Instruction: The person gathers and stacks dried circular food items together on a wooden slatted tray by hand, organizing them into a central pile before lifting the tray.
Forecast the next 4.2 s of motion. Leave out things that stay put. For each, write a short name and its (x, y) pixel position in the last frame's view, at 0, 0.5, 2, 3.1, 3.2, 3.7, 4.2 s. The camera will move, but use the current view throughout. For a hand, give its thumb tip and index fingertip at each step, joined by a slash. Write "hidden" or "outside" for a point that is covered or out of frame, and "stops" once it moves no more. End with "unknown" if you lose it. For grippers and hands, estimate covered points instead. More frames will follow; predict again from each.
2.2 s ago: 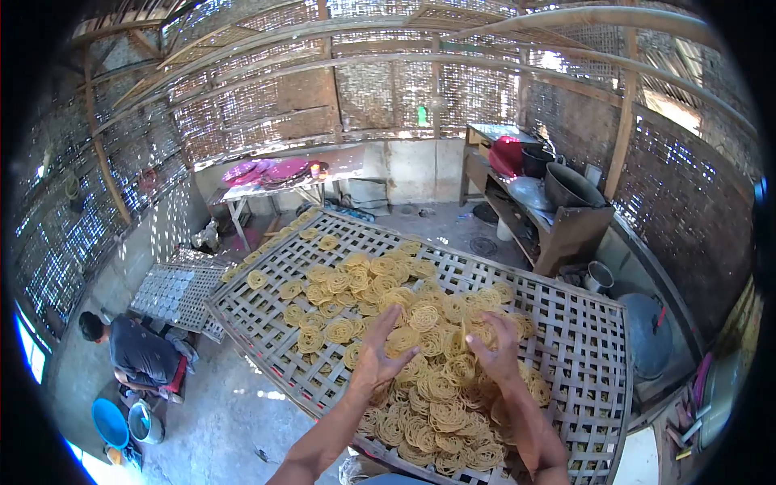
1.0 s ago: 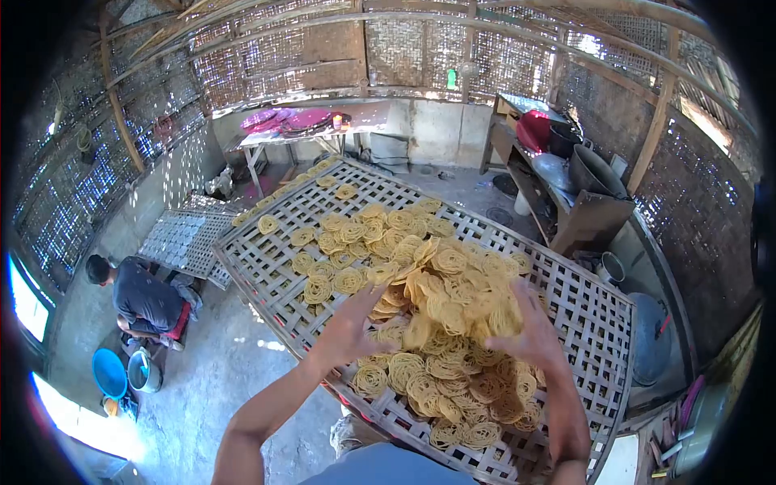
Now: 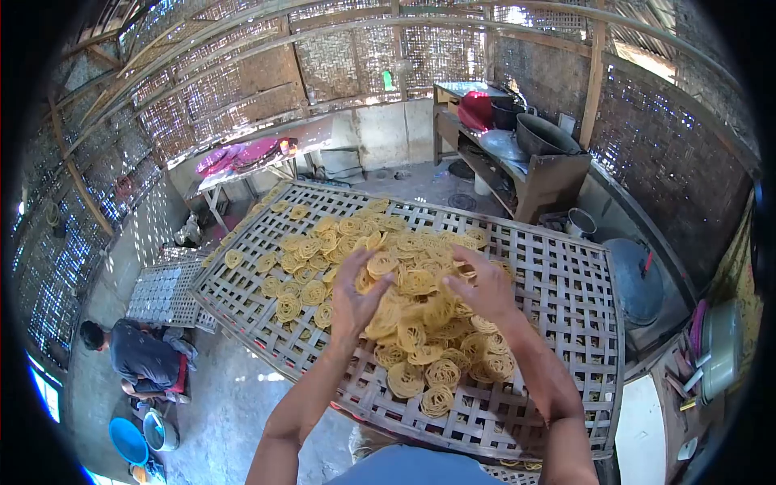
pile of dried yellow spiral crackers: (406, 297) (398, 288) (431, 295) (431, 289) (427, 294) (405, 288) (399, 293)
left hand: (391, 280)/(369, 256) (403, 290)/(369, 259) (430, 306)/(426, 277) (406, 272)/(413, 237) (387, 276)/(391, 242) (404, 321)/(356, 273) (405, 292)/(363, 251)
right hand: (447, 284)/(459, 250) (404, 303)/(434, 265) (476, 299)/(478, 277) (466, 265)/(472, 230) (472, 266)/(470, 237) (431, 241)/(452, 216) (400, 253)/(406, 229)

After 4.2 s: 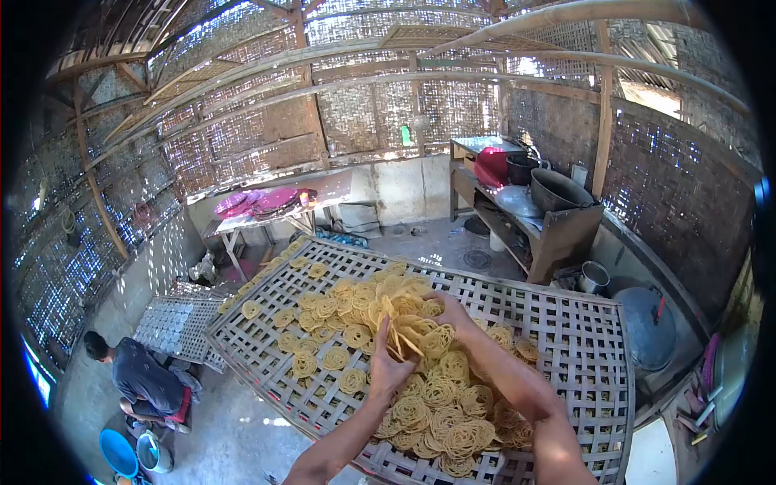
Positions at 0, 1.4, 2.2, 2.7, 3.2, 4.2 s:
pile of dried yellow spiral crackers: (415, 358) (404, 359) (427, 367) (424, 364) (433, 369) (439, 370)
left hand: (421, 358)/(382, 318) (385, 327)/(376, 292) (433, 356)/(421, 308) (402, 450)/(390, 390) (452, 402)/(465, 358) (457, 416)/(459, 403)
right hand: (417, 319)/(424, 296) (411, 279)/(413, 268) (448, 351)/(451, 315) (486, 451)/(494, 386) (467, 381)/(472, 347) (465, 478)/(484, 468)

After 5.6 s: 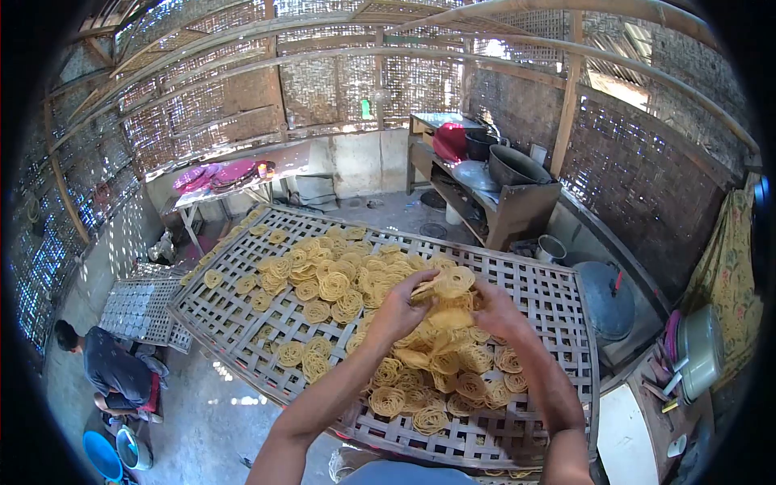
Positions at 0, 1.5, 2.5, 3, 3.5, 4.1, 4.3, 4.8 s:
pile of dried yellow spiral crackers: (418, 327) (355, 321) (307, 299) (302, 299) (321, 308) (311, 308) (300, 306) (297, 304)
left hand: (428, 305)/(433, 272) (313, 357)/(288, 319) (235, 274)/(213, 257) (270, 274)/(265, 256) (270, 224)/(260, 213) (298, 253)/(303, 248) (293, 254)/(300, 249) (279, 284)/(282, 265)
right hand: (457, 316)/(461, 279) (384, 266)/(406, 245) (320, 234)/(344, 215) (296, 255)/(309, 241) (304, 222)/(314, 220) (309, 262)/(320, 255) (293, 273)/(312, 257) (307, 270)/(318, 259)

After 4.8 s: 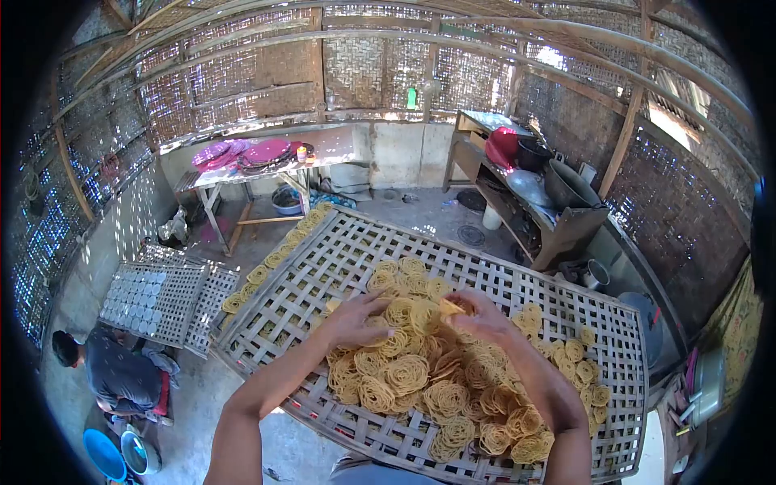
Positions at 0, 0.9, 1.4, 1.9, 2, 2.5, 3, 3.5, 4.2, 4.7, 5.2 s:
pile of dried yellow spiral crackers: (418, 358) (431, 359) (430, 361) (417, 355) (413, 349) (426, 354) (433, 354) (426, 354) (437, 357) (461, 362) (479, 360)
left hand: (389, 331)/(386, 303) (412, 320)/(408, 303) (409, 342)/(401, 323) (395, 383)/(381, 325) (397, 358)/(386, 312) (380, 308)/(377, 276) (392, 325)/(374, 282) (431, 346)/(437, 305) (419, 314)/(422, 296) (452, 410)/(475, 351) (484, 353)/(480, 300)
right hand: (443, 323)/(444, 303) (446, 308)/(438, 301) (458, 310)/(448, 310) (416, 350)/(431, 302) (415, 334)/(429, 292) (460, 311)/(476, 251) (439, 357)/(456, 327) (448, 345)/(461, 314) (475, 342)/(473, 324) (459, 427)/(486, 382) (564, 372)/(583, 354)

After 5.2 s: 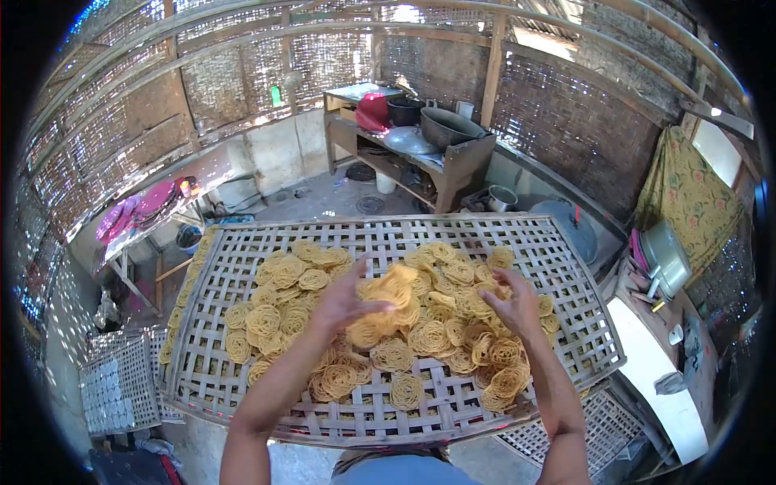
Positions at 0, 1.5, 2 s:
pile of dried yellow spiral crackers: (394, 318) (414, 310) (399, 313)
left hand: (386, 308)/(362, 260) (407, 371)/(381, 320) (296, 428)/(258, 431)
right hand: (480, 298)/(496, 274) (472, 362)/(470, 325) (591, 325)/(604, 317)

